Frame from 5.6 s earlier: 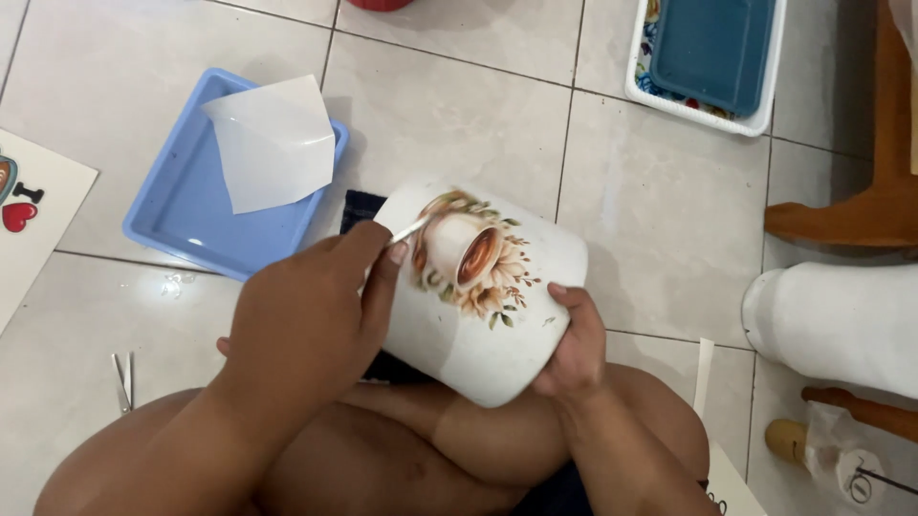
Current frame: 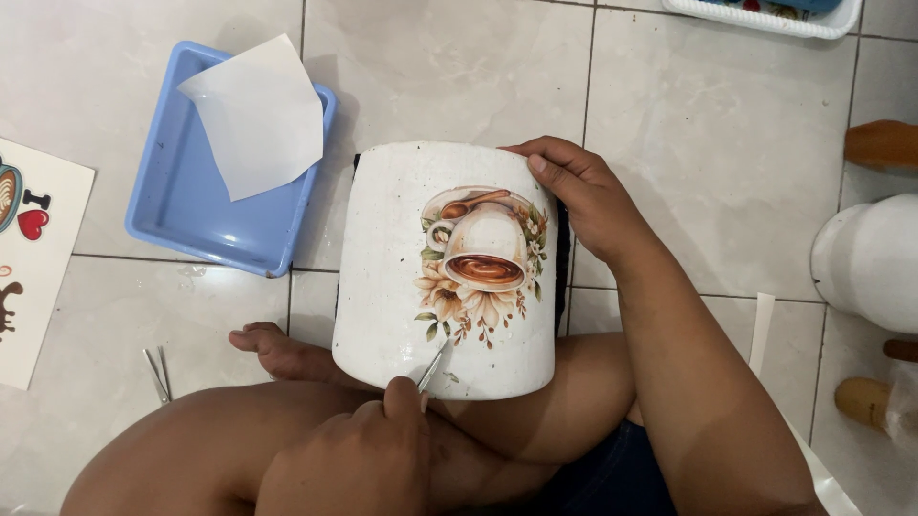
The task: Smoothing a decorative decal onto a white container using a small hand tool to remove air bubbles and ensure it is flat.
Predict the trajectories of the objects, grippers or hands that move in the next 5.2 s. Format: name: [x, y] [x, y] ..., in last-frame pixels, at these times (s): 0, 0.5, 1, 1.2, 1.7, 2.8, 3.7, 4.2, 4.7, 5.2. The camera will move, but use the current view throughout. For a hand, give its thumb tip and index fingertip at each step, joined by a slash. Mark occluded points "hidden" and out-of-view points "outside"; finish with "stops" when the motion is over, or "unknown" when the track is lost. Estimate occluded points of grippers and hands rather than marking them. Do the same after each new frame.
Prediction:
thin metal hand tool: hidden hidden [420, 370] [422, 383] [395, 356] [377, 342] stops

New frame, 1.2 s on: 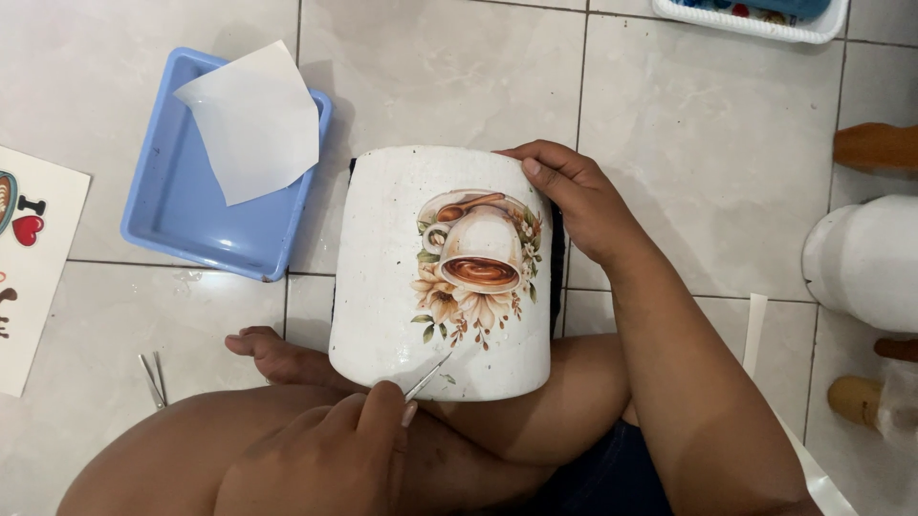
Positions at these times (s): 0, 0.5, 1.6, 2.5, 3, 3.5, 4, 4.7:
thin metal hand tool: [420, 384] [394, 357] [376, 342] stops
left hand: [390, 420]/[369, 433] [327, 428]/[362, 339] [355, 340]/[409, 328] [371, 335]/[410, 329] [376, 332]/[409, 333] [370, 341]/[408, 331] stops

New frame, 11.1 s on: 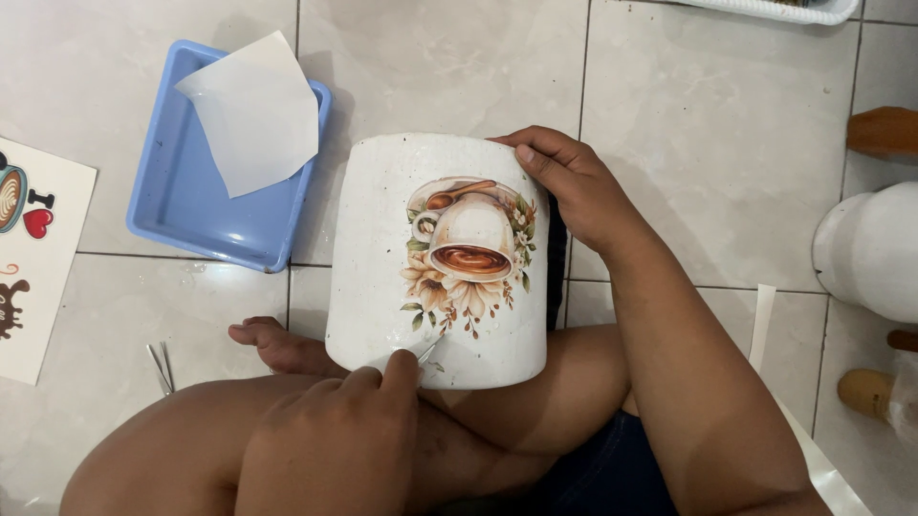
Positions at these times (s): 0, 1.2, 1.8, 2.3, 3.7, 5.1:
thin metal hand tool: [425, 355] [408, 349] [405, 358] [398, 345] [409, 345] [410, 345]
left hand: [372, 416]/[380, 408] [337, 389]/[368, 379] [331, 399]/[367, 369] [336, 386]/[363, 363] [340, 381]/[376, 363] [332, 387]/[374, 369]

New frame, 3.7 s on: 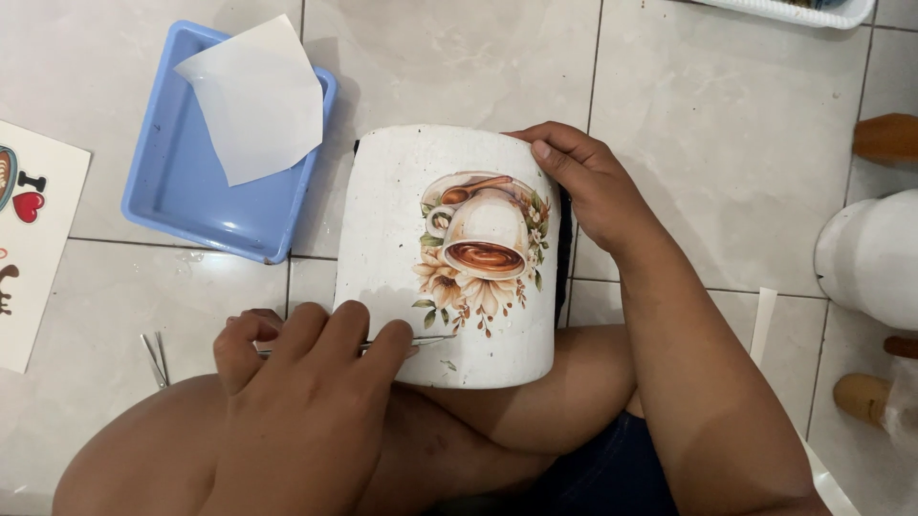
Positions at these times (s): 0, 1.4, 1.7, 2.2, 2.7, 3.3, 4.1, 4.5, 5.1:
left hand: [346, 376]/[383, 359] [336, 382]/[381, 365] [337, 374]/[379, 365] [331, 381]/[376, 363] [349, 382]/[372, 371] [356, 381]/[378, 368] [372, 361]/[391, 353] [363, 360]/[396, 352] [411, 387]/[401, 356]

